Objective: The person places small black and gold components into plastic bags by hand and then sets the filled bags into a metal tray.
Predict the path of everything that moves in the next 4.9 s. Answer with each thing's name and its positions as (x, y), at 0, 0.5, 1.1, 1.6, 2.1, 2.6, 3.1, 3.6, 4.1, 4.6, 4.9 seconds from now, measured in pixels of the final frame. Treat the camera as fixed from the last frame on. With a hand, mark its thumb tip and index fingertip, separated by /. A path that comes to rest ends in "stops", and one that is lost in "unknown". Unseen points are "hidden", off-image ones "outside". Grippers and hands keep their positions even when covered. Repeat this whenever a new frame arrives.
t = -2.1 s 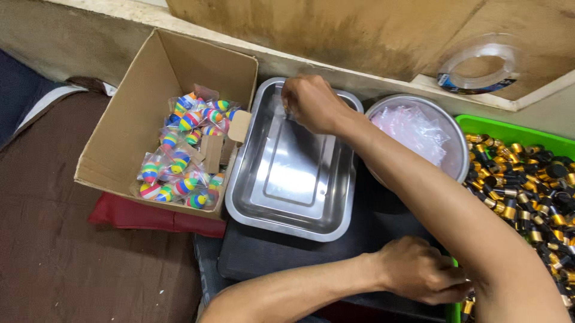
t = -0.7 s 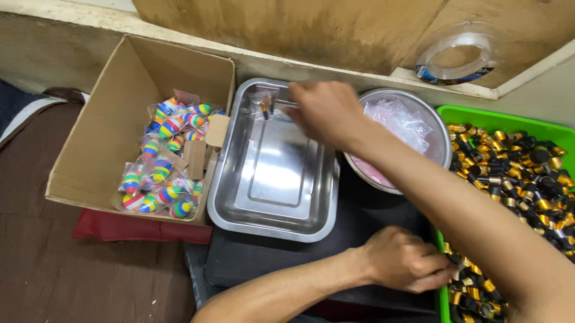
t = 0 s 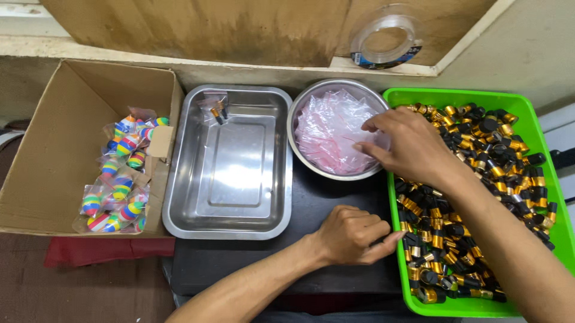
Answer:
small clear zip bag: hidden (378, 141) (382, 189) (387, 195) (392, 199) (394, 201) (391, 203) (388, 197) (383, 194) (383, 198) (391, 199)
small black and gold component: hidden hidden hidden hidden hidden hidden (445, 175) (408, 195) (372, 200) (381, 202) (390, 203)
left hand: (402, 235)/(374, 244) (402, 231)/(376, 240) (389, 203)/(388, 182) (390, 208)/(389, 187) (397, 211)/(391, 187) (399, 213)/(393, 188) (400, 215)/(390, 193) (393, 210)/(383, 188) (389, 206)/(380, 186) (403, 223)/(383, 174) (390, 202)/(390, 192)
right hand: (357, 152)/(365, 134) (377, 147)/(373, 139) (388, 191)/(379, 184) (397, 194)/(388, 188) (456, 169)/(445, 163) (433, 204)/(422, 192) (441, 189)/(430, 175) (416, 204)/(414, 196) (405, 198)/(400, 188) (397, 201)/(388, 199) (401, 200)/(395, 196)

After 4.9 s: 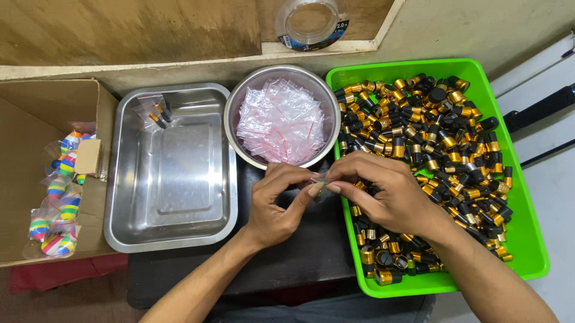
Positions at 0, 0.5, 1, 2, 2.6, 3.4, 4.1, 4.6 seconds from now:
small clear zip bag: (321, 187) (322, 184) (320, 186) (318, 197) (312, 198) (308, 184) (312, 182) (284, 176)
small black and gold component: (320, 191) (320, 189) (320, 188) (317, 198) (311, 201) (315, 186) (316, 186) (294, 177)
left hand: (320, 190)/(320, 180) (315, 184)/(318, 182) (316, 186)/(321, 183) (318, 189)/(319, 191) (312, 187)/(314, 187) (332, 199)/(317, 168) (328, 198)/(298, 161) (345, 240)/(328, 235)
right hand: (331, 187)/(324, 183) (334, 185)/(328, 174) (331, 189)/(327, 178) (326, 190)/(324, 192) (332, 188)/(334, 193) (335, 175)/(327, 172) (333, 175)/(324, 174) (322, 161)/(315, 160)

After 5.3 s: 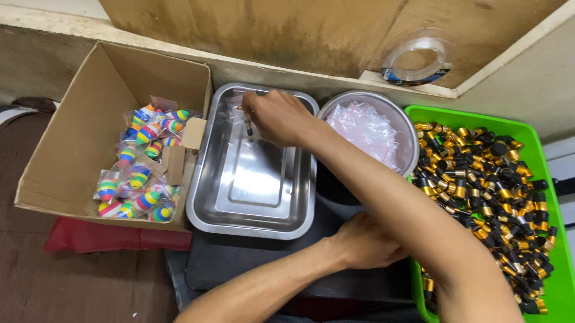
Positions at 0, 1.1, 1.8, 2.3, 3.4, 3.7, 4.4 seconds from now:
small clear zip bag: (247, 124) (234, 105) (236, 106) (237, 113) stops
left hand: (413, 250)/(407, 238) (401, 257)/(407, 239) (399, 251)/(392, 247) (418, 244)/(396, 247) (419, 242)/(397, 246) (420, 242)/(397, 246) (411, 222)/(400, 198)
right hand: (262, 117)/(255, 119) (243, 120)/(237, 117) (246, 130)/(239, 129) (361, 134)/(363, 136) (378, 152)/(369, 137) (381, 149)/(367, 139) (422, 189)/(411, 176)

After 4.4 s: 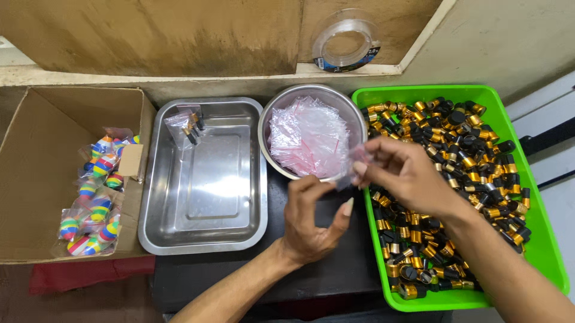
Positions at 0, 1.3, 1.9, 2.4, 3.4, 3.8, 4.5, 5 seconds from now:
small clear zip bag: (353, 169) (353, 197) (349, 199) (355, 199) (363, 200) (364, 201) (357, 212) (353, 206)
small black and gold component: hidden hidden hidden hidden hidden hidden (379, 188) (355, 208)
left hand: (348, 212)/(334, 189) (344, 195)/(350, 206) (360, 207)/(349, 184) (364, 211)/(359, 186) (364, 210)/(369, 187) (363, 212)/(370, 187) (354, 205)/(368, 196) (345, 198)/(361, 192)
right hand: (359, 175)/(348, 163) (357, 188)/(355, 198) (367, 190)/(354, 198) (384, 182)/(361, 190) (430, 209)/(427, 194) (408, 197)/(407, 186) (385, 198)/(377, 184) (369, 206)/(363, 201)

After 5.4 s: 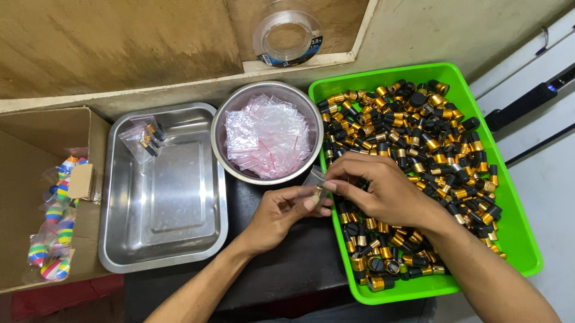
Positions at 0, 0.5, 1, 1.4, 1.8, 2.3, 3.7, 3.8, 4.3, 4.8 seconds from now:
small clear zip bag: (315, 187) (313, 197) (313, 197) (313, 199) (311, 205) (309, 210) (307, 194) (305, 188) (189, 141) (166, 125)
small black and gold component: (317, 193) (314, 201) (313, 199) (314, 200) (311, 208) (310, 212) (309, 198) (306, 193) (191, 150) (168, 130)
left hand: (315, 205)/(327, 192) (315, 200)/(317, 191) (309, 198)/(310, 192) (307, 197)/(311, 196) (304, 197)/(314, 196) (301, 195)/(307, 197) (320, 215)/(307, 176) (321, 213)/(313, 186) (329, 230)/(320, 237) (335, 237)/(333, 229)
right hand: (329, 187)/(321, 188) (324, 200)/(314, 184) (322, 198)/(312, 181) (324, 199)/(317, 187) (315, 200)/(312, 200) (316, 200)/(319, 201) (319, 186)/(313, 187) (320, 177)/(312, 181) (199, 138)/(197, 134) (175, 118)/(175, 122)

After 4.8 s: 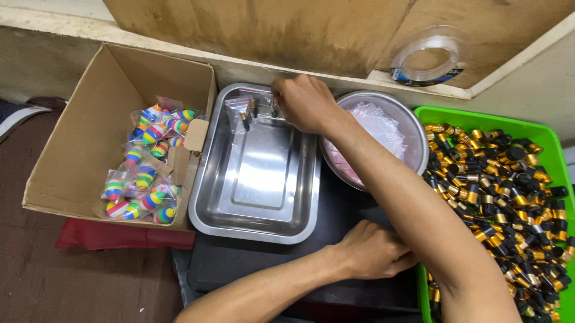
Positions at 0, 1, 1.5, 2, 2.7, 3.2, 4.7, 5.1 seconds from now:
left hand: (416, 263)/(408, 254) (425, 259)/(393, 258) (424, 257)/(398, 255) (421, 246)/(405, 248) (422, 249)/(398, 252) (424, 249)/(405, 249) (414, 218)/(412, 209) (412, 212)/(413, 216)
right hand: (287, 102)/(283, 106) (295, 116)/(303, 104) (440, 177)/(441, 171) (436, 192)/(429, 183) (428, 175)/(430, 162) (391, 149)/(395, 137) (428, 216)/(415, 203) (443, 207)/(428, 209)

